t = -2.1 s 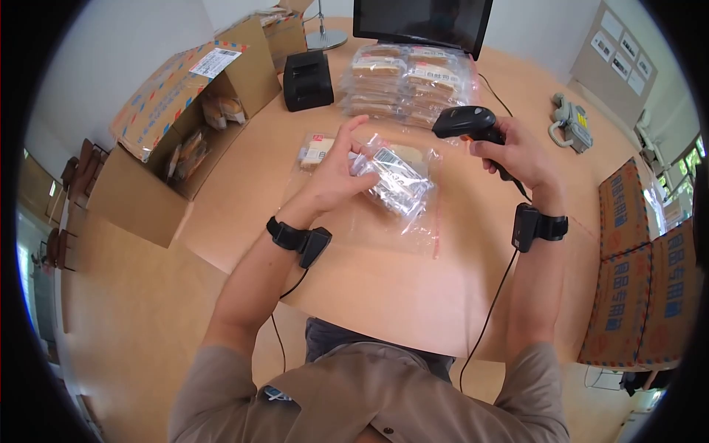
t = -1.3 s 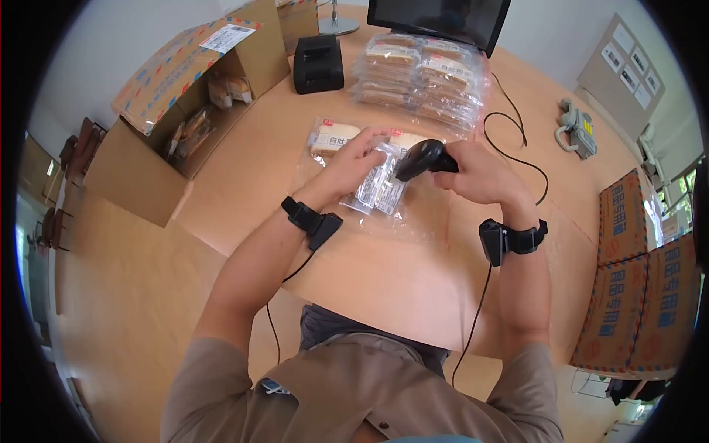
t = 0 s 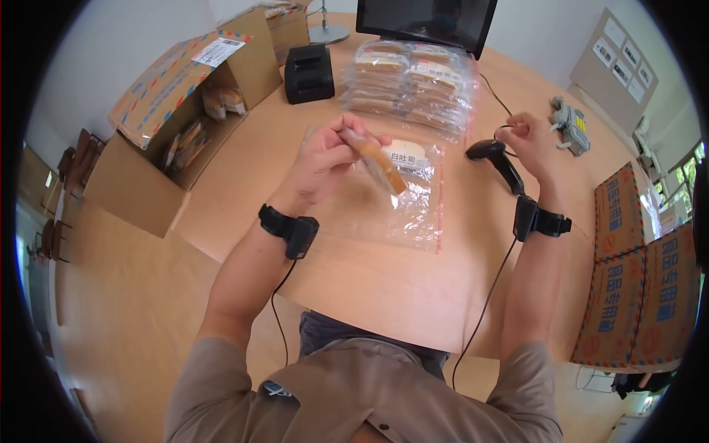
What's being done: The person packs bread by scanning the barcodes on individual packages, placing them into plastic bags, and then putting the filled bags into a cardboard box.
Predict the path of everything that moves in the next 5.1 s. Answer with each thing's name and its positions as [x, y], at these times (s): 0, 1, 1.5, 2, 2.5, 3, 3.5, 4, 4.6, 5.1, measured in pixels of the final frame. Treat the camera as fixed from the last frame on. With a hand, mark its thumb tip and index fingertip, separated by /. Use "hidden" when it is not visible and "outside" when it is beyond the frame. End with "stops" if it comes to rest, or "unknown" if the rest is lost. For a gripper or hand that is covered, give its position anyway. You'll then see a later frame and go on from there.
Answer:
wrapped toast slice: [377, 162] [402, 174] [477, 126] [486, 167] [477, 170] [480, 171] [455, 190] [346, 187] [321, 190] [312, 194]
clear zip bag of toast packs: [374, 197] [374, 197] [374, 197] [374, 197] [371, 183] [366, 182] [355, 180] [337, 178] [328, 180] [329, 179]
left hand: [357, 152]/[365, 130] [392, 173]/[393, 145] [431, 219]/[409, 213] [420, 199]/[407, 205] [427, 219]/[409, 220] [418, 205]/[410, 213] [414, 183]/[403, 188] [422, 190]/[412, 193] stops
right hand: [499, 133]/[507, 125] [412, 146]/[409, 132] [491, 120]/[488, 118] [490, 157]/[491, 154] [482, 163]/[483, 156] [487, 161]/[487, 159] [461, 178]/[459, 176] [405, 192]/[388, 187] [401, 189]/[389, 187] [404, 197]/[391, 191]

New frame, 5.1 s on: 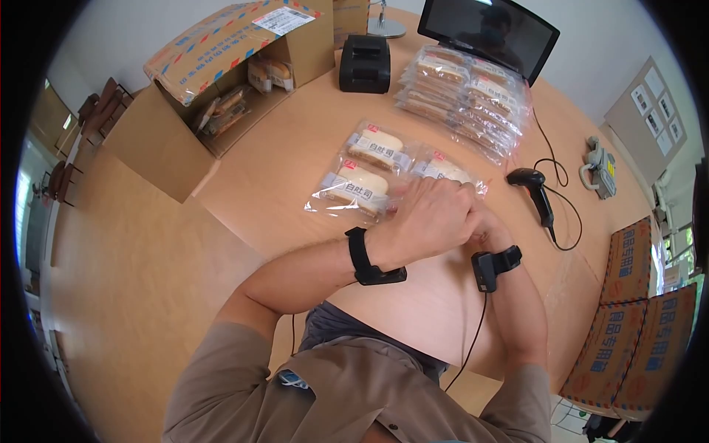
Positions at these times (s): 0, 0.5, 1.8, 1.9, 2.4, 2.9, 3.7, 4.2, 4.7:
black barcode scanner: [534, 188] [534, 188] [534, 188] [537, 189] [532, 184] [537, 167] [501, 176] [484, 189] [523, 173]
wrapped toast slice: hidden hidden [276, 62] [302, 55] [448, 168] [441, 194] [417, 197] [423, 200] [425, 202]
wrapped toast slice: hidden hidden [292, 81] [311, 98] [330, 117] stops
clear zip bag of toast packs: [392, 181] [390, 185] [423, 198] stops
left hand: [467, 209]/[459, 206] [458, 213]/[440, 209] [270, 55]/[265, 53] [288, 58]/[287, 54] [444, 157]/[437, 123] [442, 183]/[430, 125] [430, 182]/[426, 144] [426, 206]/[445, 158] [429, 204]/[445, 158]
right hand: [444, 208]/[432, 200] [483, 190]/[472, 196] [550, 190]/[556, 181] [541, 195]/[550, 185] [525, 196]/[535, 189] [527, 183]/[525, 180] [498, 197]/[499, 192] [481, 208]/[487, 208] [516, 190]/[518, 190]

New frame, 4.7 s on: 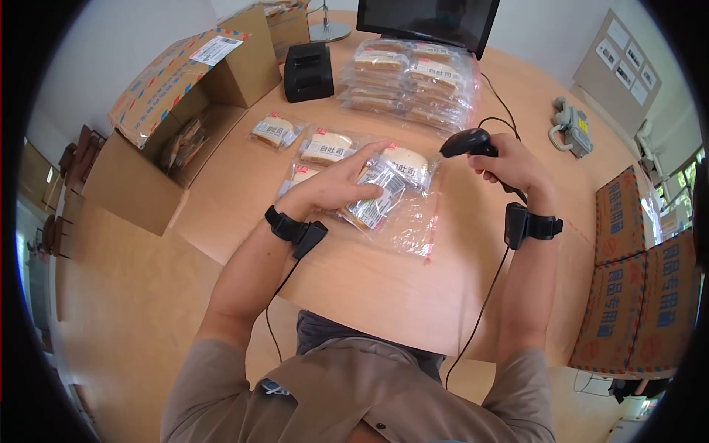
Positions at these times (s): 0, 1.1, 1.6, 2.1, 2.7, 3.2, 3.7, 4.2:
black barcode scanner: [473, 145] [500, 159] stops
wrapped toast slice: [376, 194] [410, 160] [452, 122] [465, 189] [421, 216] [403, 214] [385, 212] [385, 212]
left hand: [380, 195]/[391, 147] [380, 183]/[378, 190] [419, 217]/[431, 177] [410, 216]/[398, 217] [414, 197]/[405, 201] [416, 214]/[408, 213] [356, 182]/[359, 159] [324, 181]/[305, 128]
right hand: [473, 164]/[476, 164] [427, 145]/[410, 137] [466, 109]/[455, 110] [471, 173]/[463, 162] [419, 204]/[412, 193] [437, 185]/[434, 186] [423, 172]/[445, 161] [416, 167]/[426, 162]

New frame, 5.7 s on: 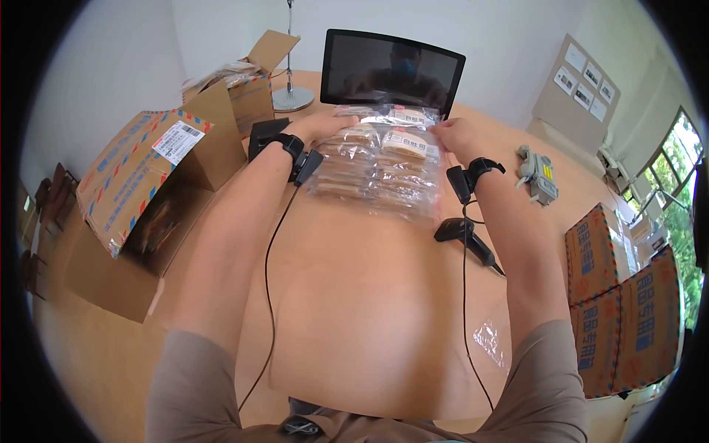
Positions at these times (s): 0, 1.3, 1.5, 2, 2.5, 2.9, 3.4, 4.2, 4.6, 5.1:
wrapped toast slice: [244, 222] [244, 222] [244, 222] [244, 222] [244, 222] [244, 222] [244, 222] [320, 211] [373, 273] [373, 279]
clear zip bag with red strip: [490, 343] [458, 343] [415, 335] [356, 315] [356, 308] [361, 319] stops
left hand: [358, 121]/[342, 114] [397, 343]/[413, 307] [367, 310]/[384, 284] [307, 283]/[318, 257] [397, 312]/[383, 307] [385, 312]/[373, 313] [324, 250]/[316, 243] [297, 212]/[298, 204] [348, 269]/[363, 248] [360, 280]/[364, 236]
right hand: [430, 129]/[436, 138] [432, 351]/[449, 337] [368, 342]/[376, 332] [425, 249]/[429, 245] [408, 264]/[410, 262] [412, 263]/[410, 257] [412, 259]/[412, 257] [409, 258]/[412, 257] [469, 224]/[472, 221] [461, 246]/[467, 236]

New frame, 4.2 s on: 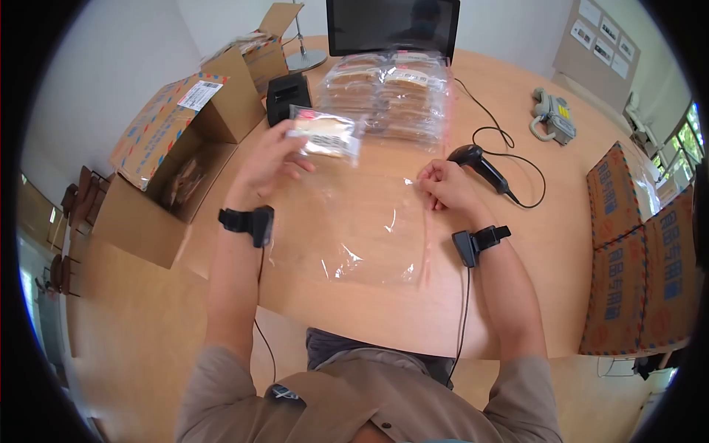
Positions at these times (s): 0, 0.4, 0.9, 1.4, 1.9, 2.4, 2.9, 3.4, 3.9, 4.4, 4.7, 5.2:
black barcode scanner: [480, 165] [480, 165] [469, 159] [439, 158] [416, 180] [484, 162] [483, 172] stops
wrapped toast slice: [326, 134] [379, 191] [381, 199] [373, 186] [373, 188] [372, 189] [385, 186] [429, 157] [451, 171] [459, 169] [458, 184] [436, 199]
left hand: [305, 136]/[308, 133] [356, 188]/[371, 169] [368, 199]/[371, 160] [361, 191]/[365, 167] unknown
right hand: [419, 183]/[423, 183] [474, 145]/[479, 145] [472, 174]/[479, 166] [443, 179]/[445, 177] [421, 198]/[429, 193] [483, 173]/[489, 177] [489, 148]/[500, 136] [443, 156]/[444, 146] [464, 156]/[462, 156] [470, 157]/[467, 154] [467, 167]/[463, 162] [437, 185]/[434, 179]

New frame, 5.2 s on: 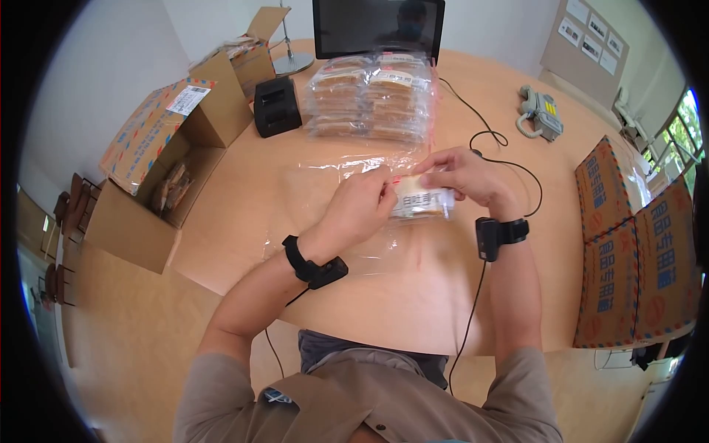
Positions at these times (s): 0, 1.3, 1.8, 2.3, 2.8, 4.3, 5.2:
black barcode scanner: [469, 169] [469, 169] [469, 169] [469, 169] [469, 169] [454, 161] [440, 162]
wrapped toast slice: [421, 197] [315, 187] stops
clear zip bag with red strip: [343, 215] [333, 231] [366, 228] [330, 229] [344, 216] [351, 233] [351, 233]
left hand: [390, 192]/[383, 194] [402, 209]/[397, 205] [343, 203]/[338, 212] [185, 161]/[177, 150] [162, 147]/[158, 143] [384, 217]/[378, 172] [383, 217]/[377, 174]
right hand: [423, 183]/[419, 178] [373, 232]/[369, 224] [402, 215]/[389, 212] [358, 229]/[341, 211] [365, 241]/[347, 220] [455, 175]/[457, 173] [444, 180]/[448, 176]

